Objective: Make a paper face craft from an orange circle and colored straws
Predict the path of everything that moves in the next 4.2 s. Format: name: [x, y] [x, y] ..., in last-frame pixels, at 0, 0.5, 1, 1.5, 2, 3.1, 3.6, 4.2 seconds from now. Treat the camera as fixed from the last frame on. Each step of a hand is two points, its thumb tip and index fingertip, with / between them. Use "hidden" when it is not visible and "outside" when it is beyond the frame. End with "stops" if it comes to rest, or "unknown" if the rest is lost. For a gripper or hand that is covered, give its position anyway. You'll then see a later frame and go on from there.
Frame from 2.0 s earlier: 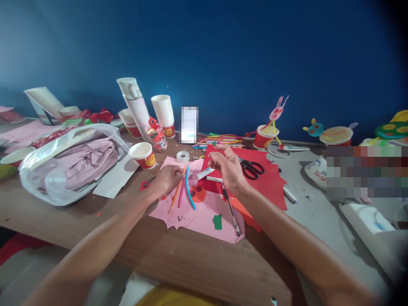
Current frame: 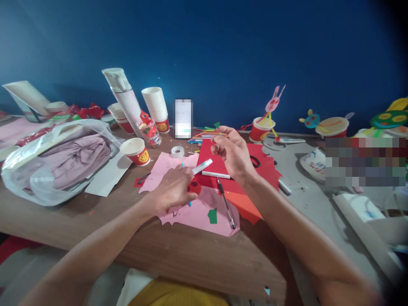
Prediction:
orange paper circle face: [194, 189] [195, 183] [179, 166] [180, 164] [183, 159] stops
left hand: [198, 194]/[197, 185] [199, 188]/[200, 178] [180, 174]/[184, 152] [180, 174]/[180, 146] [178, 163]/[176, 173] [180, 162]/[181, 169] stops
right hand: [217, 138]/[221, 130] [211, 141]/[215, 134] [194, 154]/[200, 140] [188, 162]/[194, 148] [192, 159]/[198, 144] [188, 167]/[188, 172] [190, 167]/[189, 171] [191, 170]/[188, 172]

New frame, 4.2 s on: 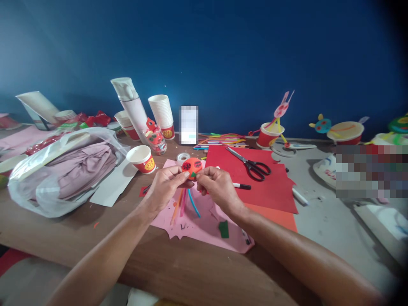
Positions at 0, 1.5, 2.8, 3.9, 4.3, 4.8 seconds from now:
left hand: [191, 172]/[191, 178] [192, 178]/[191, 178] [191, 177]/[198, 176] [195, 177]/[196, 182] [197, 177]/[199, 181] [192, 172]/[193, 178]
right hand: [201, 179]/[198, 181] [198, 179]/[196, 181] [200, 175]/[197, 178] [201, 176]/[203, 182] [203, 174]/[205, 183] [205, 170]/[203, 180]

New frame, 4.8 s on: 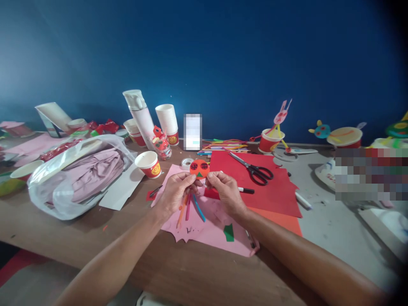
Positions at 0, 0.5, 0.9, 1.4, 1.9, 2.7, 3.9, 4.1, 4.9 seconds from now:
orange paper circle face: [200, 169] [202, 169] [200, 171] [203, 169] [219, 161] [214, 177] [218, 170] [216, 169] [193, 218]
left hand: [198, 176]/[199, 181] [195, 173]/[198, 179] [196, 175]/[196, 181] [193, 173]/[194, 179] [180, 170]/[174, 186] [178, 175]/[171, 189] unknown
right hand: [210, 174]/[208, 183] [211, 173]/[211, 181] [210, 173]/[209, 182] [213, 170]/[214, 178] [229, 163]/[229, 170] [224, 177]/[224, 184] [229, 171]/[232, 179] [228, 172]/[232, 182] [238, 182]/[236, 189]

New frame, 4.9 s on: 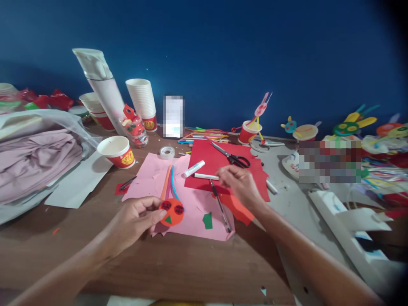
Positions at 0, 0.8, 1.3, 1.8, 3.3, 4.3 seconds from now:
bunch of colored straws: [170, 183] [170, 183] [170, 183] [167, 196] [141, 190] [141, 190]
orange paper circle face: [171, 212] [194, 229] stops
pink paper sheet with jagged cut edges: [187, 196] [187, 196] [187, 196] [187, 196] [187, 196] [175, 198]
clear black ballpoint pen: [221, 206] [221, 206] [221, 206] [219, 206] [228, 190] hidden
left hand: [169, 210]/[167, 214] [187, 228]/[193, 218] unknown
right hand: [219, 173]/[217, 180] [231, 165]/[231, 175] [228, 167]/[229, 177] [222, 188]/[221, 194] [223, 194]/[228, 193] [198, 205]/[196, 203]

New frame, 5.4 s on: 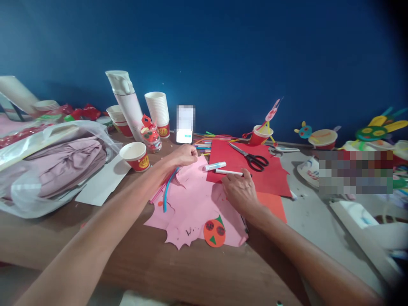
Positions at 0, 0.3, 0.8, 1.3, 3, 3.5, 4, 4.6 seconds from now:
pink paper sheet with jagged cut edges: [196, 204] [196, 205] [189, 165] [197, 155] hidden [72, 224] [105, 209] [111, 201]
left hand: [195, 161]/[196, 162] [190, 160]/[190, 159] [168, 131]/[166, 130] [168, 129]/[164, 130] unknown

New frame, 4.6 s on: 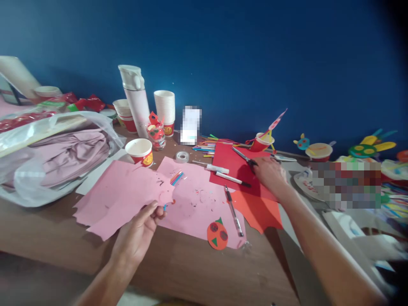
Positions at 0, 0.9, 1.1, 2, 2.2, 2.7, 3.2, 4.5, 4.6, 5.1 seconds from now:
pink paper sheet with jagged cut edges: [121, 196] [134, 186] [144, 172] [176, 134] [181, 134] [181, 134] [184, 134] stops
black-handled scissors: [251, 162] [243, 158] [218, 177] [217, 165] [217, 166] [218, 166] [217, 166] [221, 166] stops
left hand: [160, 204]/[154, 208] [168, 186]/[167, 190] [178, 177]/[174, 172] [211, 133]/[211, 143] [211, 131]/[211, 146] [209, 132]/[211, 149] [212, 134]/[212, 151] [214, 137]/[215, 152] [216, 135]/[218, 149] [216, 135]/[218, 147]
right hand: [256, 167]/[253, 163] [239, 172]/[239, 157] [218, 194]/[211, 169] [209, 175]/[208, 152] [211, 176]/[209, 155] [213, 173]/[209, 154] [212, 174]/[209, 156] [214, 170]/[213, 158] stops

